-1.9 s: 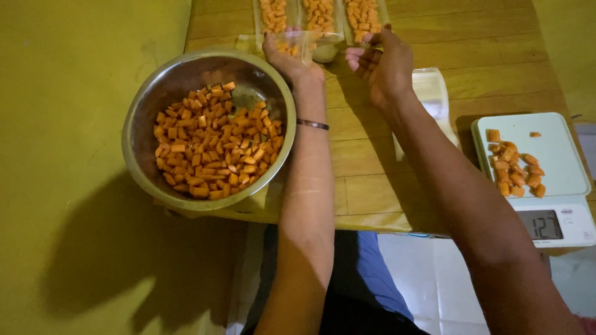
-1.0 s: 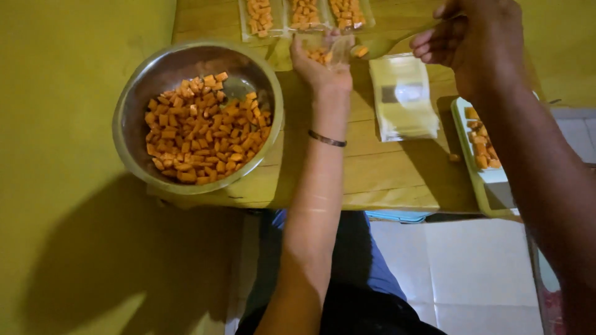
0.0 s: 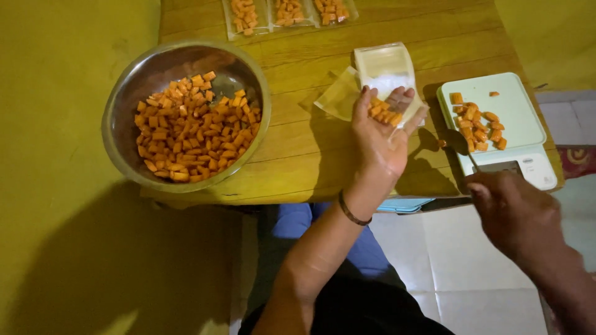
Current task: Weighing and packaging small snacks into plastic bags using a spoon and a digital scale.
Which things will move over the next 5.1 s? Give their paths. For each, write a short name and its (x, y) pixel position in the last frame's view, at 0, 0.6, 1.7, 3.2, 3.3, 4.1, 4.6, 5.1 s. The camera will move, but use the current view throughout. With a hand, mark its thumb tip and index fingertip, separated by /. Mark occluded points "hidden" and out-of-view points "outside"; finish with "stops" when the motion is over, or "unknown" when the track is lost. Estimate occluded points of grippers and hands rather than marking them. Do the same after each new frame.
clear zip bag partly filled with orange snacks: (374, 107) (382, 122) (384, 120) (331, 117) (331, 118) (347, 112) (380, 112) (373, 112)
metal spoon: (466, 153) (466, 162) (437, 155) (402, 30) (382, 36) (413, 67) (458, 164) (426, 153)
stack of empty clear plastic bags: (388, 79) (388, 79) (388, 79) (371, 82) (348, 84) (305, 121) stops
single orange snack piece: (441, 143) (429, 148) (400, 142) (346, 141) (347, 146) (354, 138) (392, 136) hidden
left hand: (366, 91)/(377, 94) (378, 105)/(393, 107) (372, 102)/(384, 107) (313, 106)/(331, 103) (312, 107)/(331, 101) (320, 95)/(345, 93) (364, 95)/(380, 98) (357, 96)/(371, 105)
right hand: (477, 185)/(476, 181) (494, 190)/(479, 189) (527, 162)/(501, 164) (401, 55)/(397, 49) (387, 62)/(379, 56) (435, 119)/(432, 111) (522, 224)/(508, 223) (487, 199)/(476, 199)

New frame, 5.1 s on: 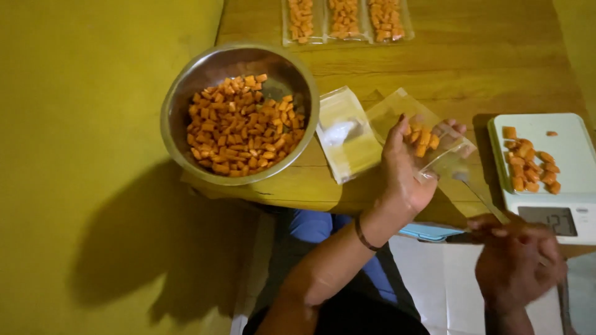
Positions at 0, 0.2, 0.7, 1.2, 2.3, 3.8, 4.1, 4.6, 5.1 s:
clear zip bag partly filled with orange snacks: (419, 135) (415, 131) (431, 138) (423, 136) (476, 133) (483, 108) (489, 108) (466, 106) (450, 113)
metal spoon: (468, 184) (480, 182) (462, 178) (483, 182) outside (588, 175) (583, 175) (580, 183) (526, 149)
left hand: (405, 116)/(418, 128) (401, 113)/(417, 121) (427, 125)/(460, 135) (416, 117)/(434, 122) (484, 127)/(509, 129) (504, 96)/(523, 102) (511, 95)/(533, 105) (474, 89)/(503, 109) (438, 89)/(465, 99)
right hand: (530, 242)/(518, 240) (538, 239)/(525, 240) (497, 211)/(490, 222) (532, 233)/(516, 234) outside outside outside outside outside

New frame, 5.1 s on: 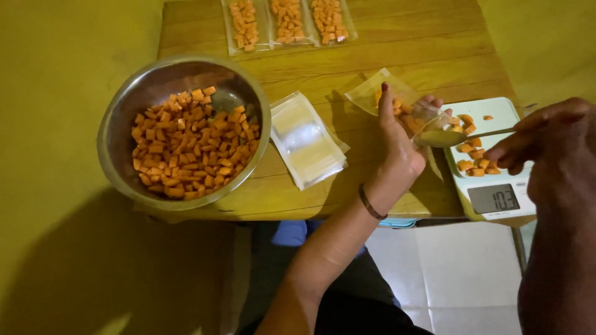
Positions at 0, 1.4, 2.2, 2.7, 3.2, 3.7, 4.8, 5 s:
clear zip bag partly filled with orange snacks: (399, 109) (414, 122) (396, 118) (361, 110) (368, 118) (383, 118) (364, 69) (356, 51)
metal spoon: (468, 137) hidden (552, 160) (396, 162) (397, 168) hidden (399, 149) (399, 149)
left hand: (385, 87)/(411, 94) (412, 103)/(428, 112) (399, 103)/(418, 106) (345, 98)/(359, 99) (360, 108)/(369, 104) (381, 122)/(394, 112) (362, 36)/(355, 48) (349, 16)/(351, 19)

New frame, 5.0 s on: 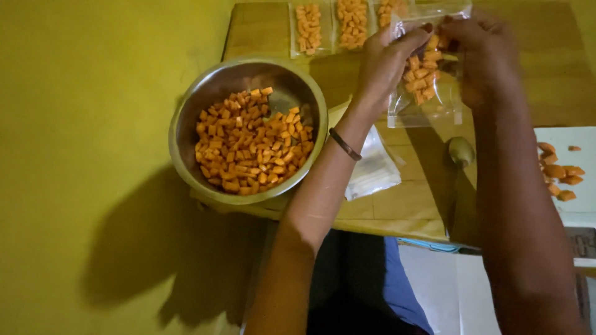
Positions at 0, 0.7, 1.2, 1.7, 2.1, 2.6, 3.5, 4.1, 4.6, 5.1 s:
clear zip bag partly filled with orange snacks: (426, 67) (412, 77) (423, 60) (424, 56) (426, 63) (428, 70) (411, 62) (412, 61) (417, 54) (414, 55)
left hand: (425, 32)/(425, 33) (407, 46)/(402, 42) (426, 57)/(423, 54) (422, 58)/(420, 64) (426, 64)/(417, 46) (422, 49)/(404, 47) (399, 40)/(397, 40) (401, 39)/(400, 41) (407, 46)/(407, 61) (404, 44)/(405, 59)
right hand: (443, 30)/(449, 34) (428, 49)/(428, 46) (437, 53)/(446, 25) (434, 58)/(446, 32) (437, 56)/(443, 32) (436, 53)/(436, 43) (412, 70)/(421, 39) (413, 78)/(420, 42) (418, 56)/(428, 39) (424, 60)/(428, 40)

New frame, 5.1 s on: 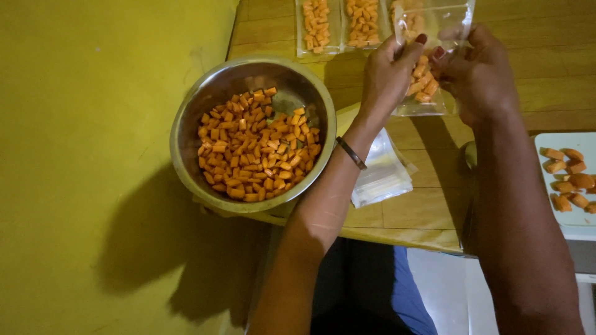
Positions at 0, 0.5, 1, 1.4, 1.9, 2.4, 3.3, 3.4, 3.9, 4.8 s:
clear zip bag partly filled with orange snacks: (428, 56) (424, 55) (421, 52) (433, 50) (432, 56) (444, 63) (480, 59) (478, 63) (449, 111) (460, 122)
left hand: (418, 43)/(419, 59) (410, 39)/(404, 40) (409, 38)/(403, 61) (422, 50)/(407, 38) (420, 45)/(417, 47) (435, 48)/(434, 54) (441, 76)/(436, 75) (430, 70)/(426, 65) (401, 91)/(424, 74) (409, 89)/(456, 78)
right hand: (439, 60)/(445, 40) (424, 78)/(431, 37) (428, 89)/(433, 29) (438, 59)/(448, 25) (437, 65)/(456, 23) (448, 57)/(461, 25) (550, 51)/(572, 38) (545, 71)/(566, 42) (491, 135)/(524, 106) (492, 170)/(496, 156)

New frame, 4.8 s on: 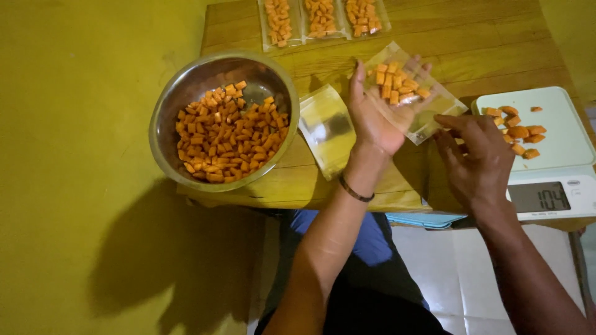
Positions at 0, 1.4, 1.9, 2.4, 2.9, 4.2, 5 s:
clear zip bag partly filled with orange snacks: (408, 91) (392, 95) (396, 95) (402, 95) (400, 94) (408, 93) (432, 100)
metal spoon: (428, 160) (428, 160) (428, 160) (428, 160) (428, 160) (444, 162) hidden
left hand: (360, 67)/(401, 54) (365, 74)/(388, 77) (370, 73)/(393, 74) (380, 73)/(405, 77) (387, 70)/(398, 78) (391, 69)/(403, 76) (421, 72)/(437, 82)
right hand: (440, 131)/(441, 117) (427, 138)/(421, 128) (427, 138)/(420, 127) (425, 147)/(411, 132) (433, 155)/(414, 136) (435, 210)/(435, 220) unknown

